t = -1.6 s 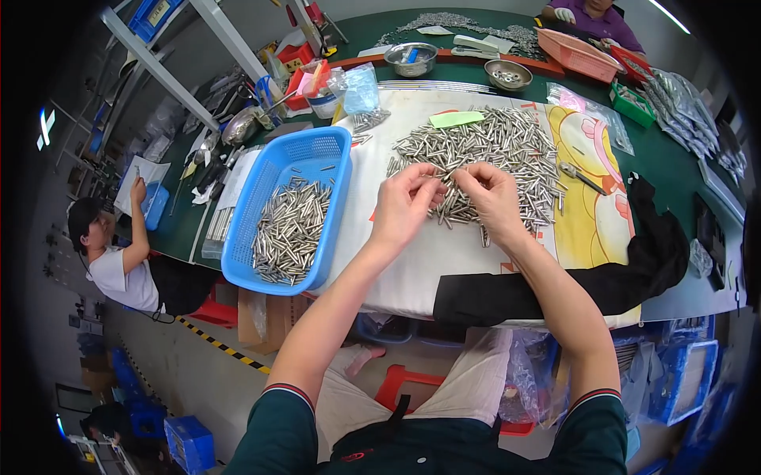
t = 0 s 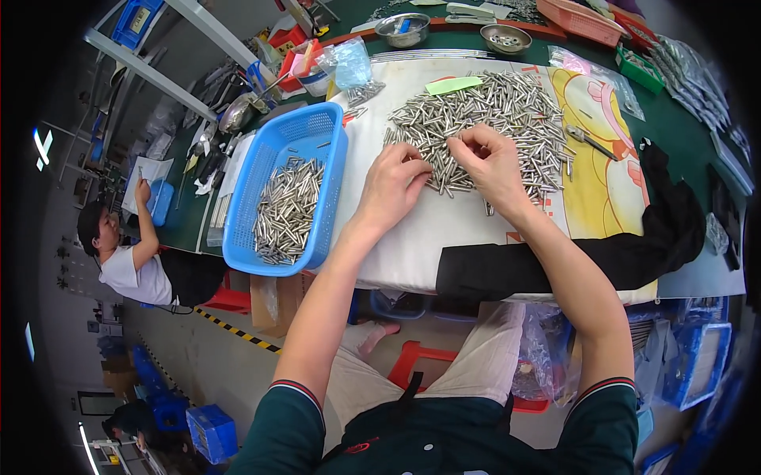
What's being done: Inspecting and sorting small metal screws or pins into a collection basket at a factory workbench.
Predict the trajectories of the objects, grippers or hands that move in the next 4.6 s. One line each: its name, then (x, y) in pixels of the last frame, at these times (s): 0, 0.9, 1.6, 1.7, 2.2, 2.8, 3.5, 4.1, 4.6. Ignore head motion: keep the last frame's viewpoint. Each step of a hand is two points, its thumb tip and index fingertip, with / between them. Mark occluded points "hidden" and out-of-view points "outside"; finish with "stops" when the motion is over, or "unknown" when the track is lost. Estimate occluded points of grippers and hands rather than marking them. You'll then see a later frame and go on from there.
small bunch of metal pins: (453, 140) (462, 130) (467, 124) (462, 128) (449, 146) (446, 148) (446, 149) (449, 159) (450, 159)
left hand: (420, 174)/(425, 167) (444, 203)/(452, 195) (451, 176)/(453, 168) (433, 145)/(435, 140) (438, 152)/(441, 143) (431, 155)/(431, 145) (435, 157)/(439, 144) (441, 162)/(448, 157) (441, 165)/(446, 155)
right hand: (449, 145)/(451, 148) (458, 136)/(459, 137) (462, 134)/(462, 134) (458, 139)/(460, 136) (449, 153)/(450, 142) (445, 157)/(446, 148) (447, 158)/(446, 144) (447, 163)/(457, 169) (453, 163)/(456, 167)

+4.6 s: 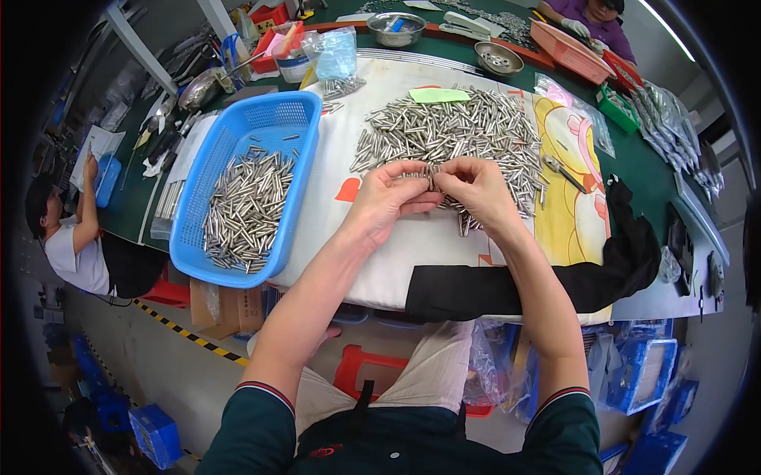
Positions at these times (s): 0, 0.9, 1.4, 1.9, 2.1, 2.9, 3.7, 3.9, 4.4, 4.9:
small bunch of metal pins: (430, 175) (434, 173) (434, 176) (432, 177) (432, 175) (430, 177) (441, 202) (469, 177) (451, 191) (450, 192)
left hand: (422, 180)/(426, 169) (422, 178)/(425, 168) (420, 178)/(427, 170) (424, 179)/(429, 169) (424, 179)/(431, 167) (424, 179)/(426, 169) (435, 195)/(443, 173) (437, 187)/(433, 148) (441, 198)/(452, 183) (439, 189)/(448, 180)
right hand: (435, 180)/(435, 183) (435, 180)/(435, 180) (441, 173)/(438, 187) (436, 180)/(437, 180) (435, 179)/(438, 176) (434, 174)/(440, 170) (431, 167)/(415, 191) (457, 147)/(465, 187) (432, 167)/(452, 205) (426, 179)/(451, 207)

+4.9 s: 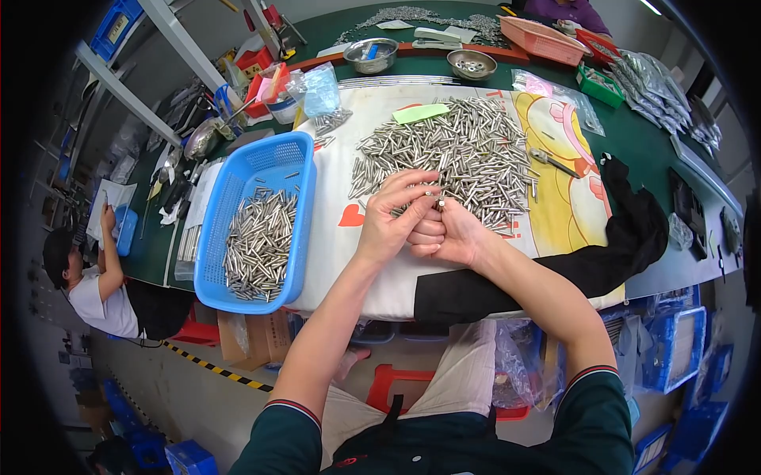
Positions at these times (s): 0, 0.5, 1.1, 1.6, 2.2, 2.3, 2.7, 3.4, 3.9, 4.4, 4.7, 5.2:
left hand: (427, 202)/(434, 192) (425, 198)/(434, 189) (425, 200)/(434, 188) (348, 178)/(343, 165) (333, 174)/(331, 164) (332, 174)/(329, 163) (351, 198)/(354, 192) (370, 203)/(372, 196) (378, 205)/(379, 200) (369, 214)/(372, 211) (370, 198)/(371, 196) (393, 178)/(396, 172)
right hand: (416, 194)/(443, 216) (415, 188)/(444, 216) (418, 185)/(439, 214) (255, 186)/(281, 208) (387, 204)/(390, 202) (391, 217)/(393, 214) (405, 210)/(409, 209) (409, 223)/(412, 220) (411, 225)/(413, 220) (413, 226)/(409, 225) (416, 225)/(412, 223) (402, 177)/(399, 169)

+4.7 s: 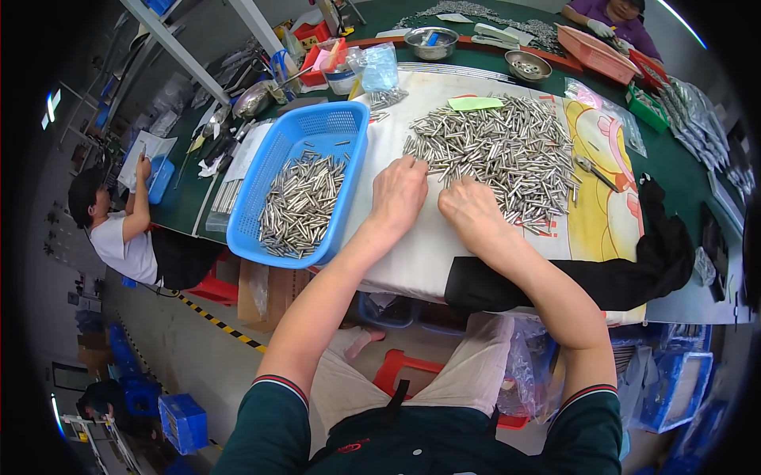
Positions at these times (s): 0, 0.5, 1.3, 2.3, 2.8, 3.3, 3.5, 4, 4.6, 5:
small bunch of metal pins: hidden (445, 158) (447, 158) (447, 159) (447, 161) (447, 164) (445, 168) (447, 174) (450, 194) (458, 213)
left hand: (418, 176)/(419, 175) (443, 160)/(447, 155) (443, 163)/(447, 153) (440, 168)/(446, 152) (439, 168)/(445, 153) (446, 167)/(457, 162) (444, 169)/(455, 170) (448, 178)/(458, 177) (457, 195)/(466, 188) (451, 209)/(461, 177)
right hand: (459, 210)/(455, 207) (453, 160)/(451, 152) (452, 164)/(451, 159) (447, 164)/(452, 158) (447, 165)/(449, 153) (450, 162)/(452, 158) (451, 165)/(453, 163) (449, 167)/(453, 167) (440, 175)/(446, 195) (435, 194)/(439, 209)

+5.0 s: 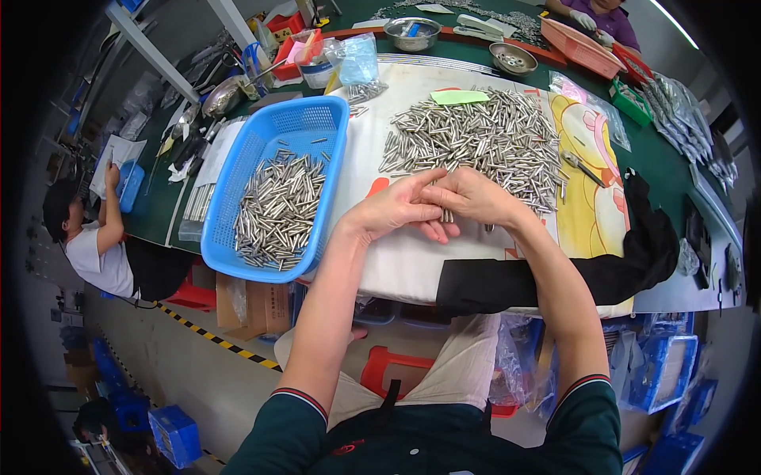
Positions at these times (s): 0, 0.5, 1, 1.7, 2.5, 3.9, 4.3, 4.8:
small bunch of metal pins: (447, 214) (463, 177) (447, 179) (448, 179) (446, 180) (439, 206) (428, 197) (410, 184)
left hand: (440, 211)/(449, 175) (434, 187)/(427, 134) (443, 192)/(455, 176) (441, 191)/(454, 176) (439, 190)/(455, 178) (439, 186)/(446, 186) (441, 197)/(445, 206) (408, 192)/(409, 209)
right hand: (424, 195)/(426, 210) (445, 145)/(454, 182) (429, 168)/(454, 194) unknown

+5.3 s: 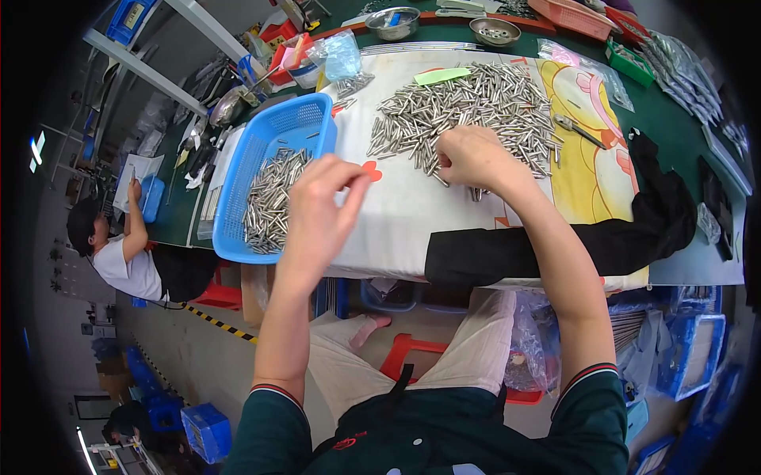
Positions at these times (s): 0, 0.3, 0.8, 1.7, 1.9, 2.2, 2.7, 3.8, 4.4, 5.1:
left hand: (362, 181)/(358, 177) (447, 195)/(435, 180) (426, 187)/(420, 183) (397, 188)/(398, 184) (433, 184)/(434, 177) (444, 182)/(444, 176) (434, 180)/(433, 177) (419, 142)/(429, 139) (419, 145)/(428, 136) (417, 149)/(424, 139)
right hand: (448, 169)/(452, 166) (444, 172)/(448, 167) (458, 165)/(458, 159) (480, 160)/(481, 155) (485, 158)/(486, 153) (482, 156)/(485, 151) (458, 146)/(454, 138) (428, 145)/(429, 139) (431, 145)/(426, 135) (425, 149)/(430, 140)

